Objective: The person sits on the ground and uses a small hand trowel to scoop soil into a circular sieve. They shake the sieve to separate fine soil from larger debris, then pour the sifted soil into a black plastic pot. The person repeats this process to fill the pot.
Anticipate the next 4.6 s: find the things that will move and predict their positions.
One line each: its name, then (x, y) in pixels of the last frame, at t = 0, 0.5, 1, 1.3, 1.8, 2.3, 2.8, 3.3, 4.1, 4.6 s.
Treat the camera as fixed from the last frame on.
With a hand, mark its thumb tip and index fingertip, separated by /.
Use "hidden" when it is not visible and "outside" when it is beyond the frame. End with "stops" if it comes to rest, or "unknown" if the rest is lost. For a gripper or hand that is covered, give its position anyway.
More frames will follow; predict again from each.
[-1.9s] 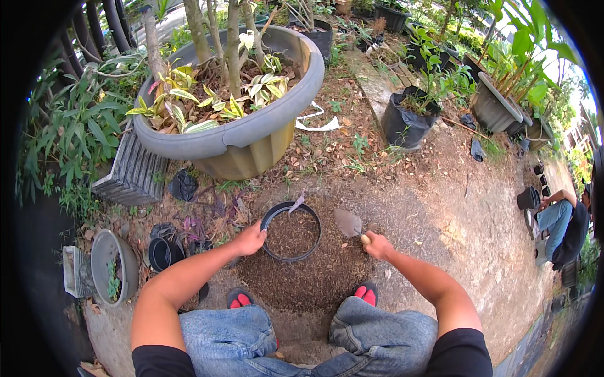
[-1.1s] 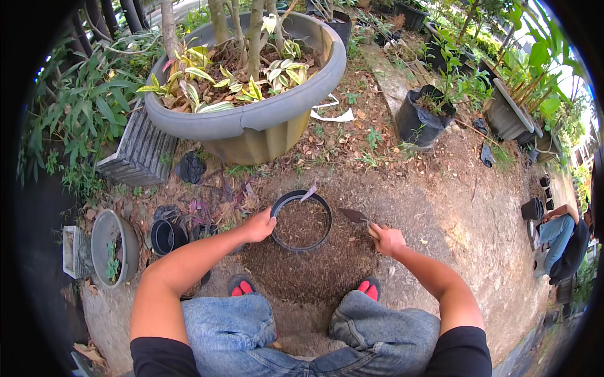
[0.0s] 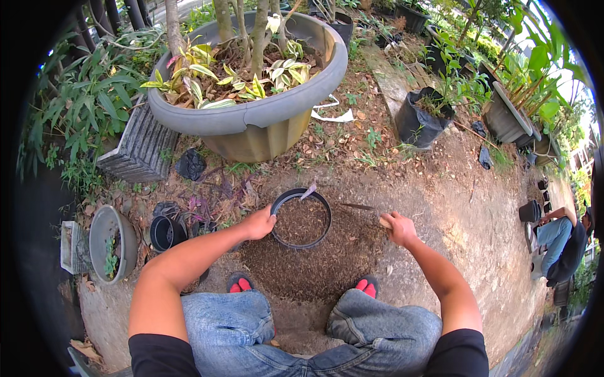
round black plastic pot with soil and a purple cutting: (301, 219) (288, 217) (282, 229) (279, 214) (292, 226) (287, 223) stops
metal hand trowel with wooden handle: (365, 210) (350, 207) (340, 192) (343, 190) (337, 198) (351, 200) (348, 208) (352, 220) (352, 226) (355, 224)
left hand: (273, 218)/(273, 208) (266, 215)/(267, 212) (261, 215)/(264, 215) (257, 203)/(259, 204) (269, 216)/(271, 218) (265, 214)/(266, 213) (264, 212)/(264, 205) stops
right hand: (389, 228)/(381, 215) (369, 222)/(369, 211) (359, 211)/(357, 199) (361, 206)/(359, 194) (351, 214)/(349, 202) (367, 220)/(368, 208) (361, 219)/(362, 220) (361, 229)/(364, 238) (361, 235)/(366, 245) (364, 237)/(363, 242)

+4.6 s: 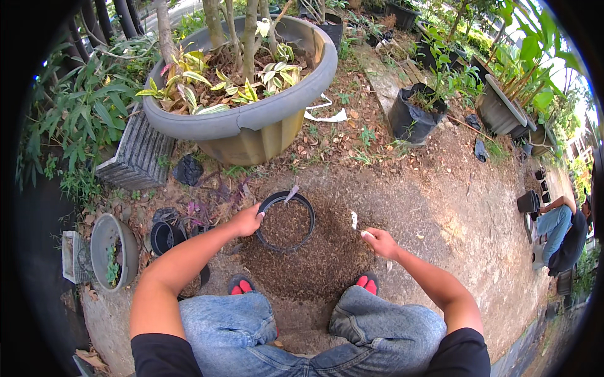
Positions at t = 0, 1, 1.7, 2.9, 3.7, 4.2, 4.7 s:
round black plastic pot with soil and a purple cutting: (285, 221) (305, 220) stops
metal hand trowel with wooden handle: (354, 222) (347, 240) (259, 284) (352, 245) (361, 239) (350, 244) (358, 244)
left hand: (264, 214)/(262, 207) (283, 216)/(283, 217) (285, 232)/(283, 214) (280, 232)/(281, 210) stops
right hand: (363, 235)/(363, 240) (371, 222)/(373, 229) (343, 217)/(353, 206) (355, 253)/(358, 260) (366, 245)/(368, 250) (366, 243)/(369, 249) (368, 245)/(373, 245)

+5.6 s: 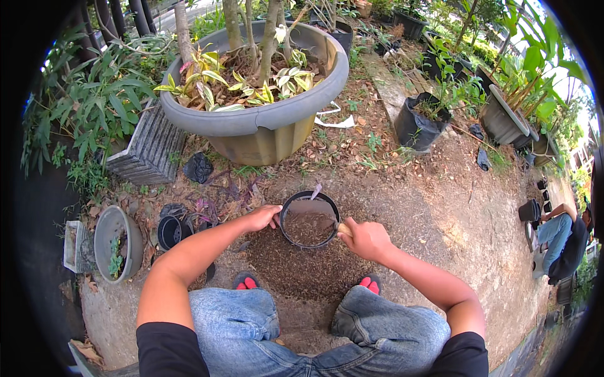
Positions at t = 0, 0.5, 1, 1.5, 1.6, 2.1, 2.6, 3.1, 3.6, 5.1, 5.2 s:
metal hand trowel with wooden handle: (319, 217) (358, 192) (365, 221) (356, 228) (355, 232) (356, 240) stops
left hand: (283, 207)/(284, 216) (295, 223)/(289, 215) (301, 219)/(289, 215) (295, 216)/(295, 209) (296, 215)/(295, 210) (298, 207)/(296, 204) (285, 208)/(282, 204) (281, 215)/(276, 211) (278, 220)/(277, 217) (285, 213)/(282, 211) (285, 213)/(282, 212)
right hand: (342, 234)/(352, 226) (371, 214)/(378, 213) (377, 237)/(383, 238) (369, 241)/(368, 249) (367, 244)/(368, 252) (358, 221)/(360, 218) (309, 215)/(309, 210) (350, 222)/(352, 220) (332, 222)/(328, 220) (338, 223)/(337, 216) (333, 219)/(333, 213)

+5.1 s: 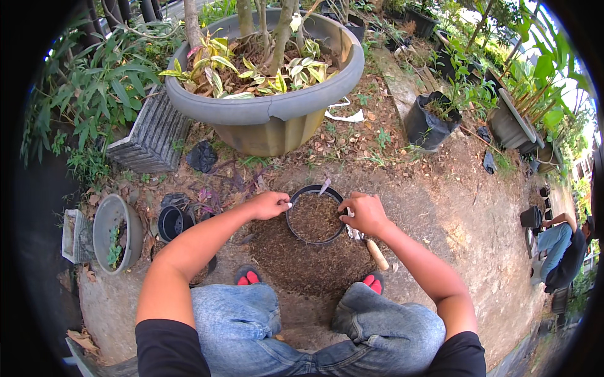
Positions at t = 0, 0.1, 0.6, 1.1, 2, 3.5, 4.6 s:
round black plastic pot with soil and a purple cutting: (315, 215) (315, 215) (315, 215) (315, 215) (332, 201) (336, 195) (345, 205)
left hand: (291, 206)/(288, 204) (292, 206)/(288, 205) (291, 206)/(288, 204) (291, 205)/(287, 205) (302, 192)/(305, 194) (317, 213)/(314, 203) (310, 238)/(313, 211)
right hand: (345, 220)/(345, 212) (341, 215)/(341, 208) (354, 220)/(352, 215) (342, 212)/(341, 207) (355, 199)/(352, 213) (363, 200)/(367, 186) (372, 201)/(366, 196)

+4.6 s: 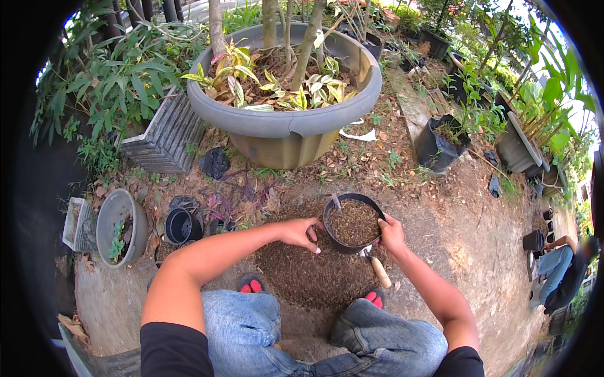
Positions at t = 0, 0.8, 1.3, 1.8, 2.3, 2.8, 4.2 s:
round black plastic pot with soil and a purple cutting: (354, 222) (331, 243) (325, 241) stops
metal hand trowel with wooden handle: (370, 255) (370, 255) (370, 255) (365, 244) (382, 235) (372, 246) (376, 240)
left hand: (318, 252)/(321, 226) (312, 237)/(314, 225) (308, 228)/(305, 218) (304, 227)/(301, 218) stops
right hand: (380, 219)/(374, 214) (361, 244)/(359, 238) (370, 235)/(372, 234) (375, 260)/(381, 252) (387, 253)/(394, 247) (374, 263)/(381, 261) (377, 257)/(386, 255)

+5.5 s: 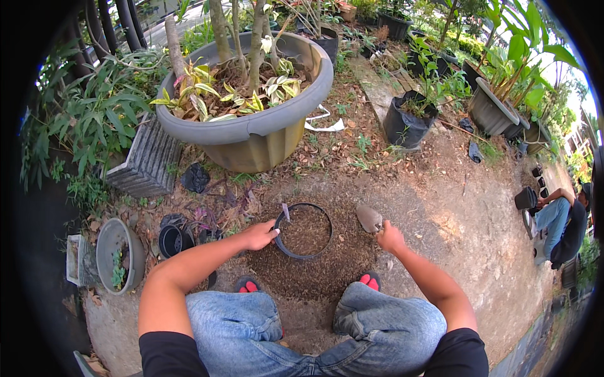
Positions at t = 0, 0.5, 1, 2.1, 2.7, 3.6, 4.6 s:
metal hand trowel with wooden handle: (372, 222) (362, 228) (364, 243) stops
right hand: (378, 234)/(385, 227) (353, 233)/(356, 228) (328, 224)/(325, 220) (322, 230)/(321, 229) (344, 226)/(342, 224) (335, 234)/(335, 234) (333, 240)/(337, 234)

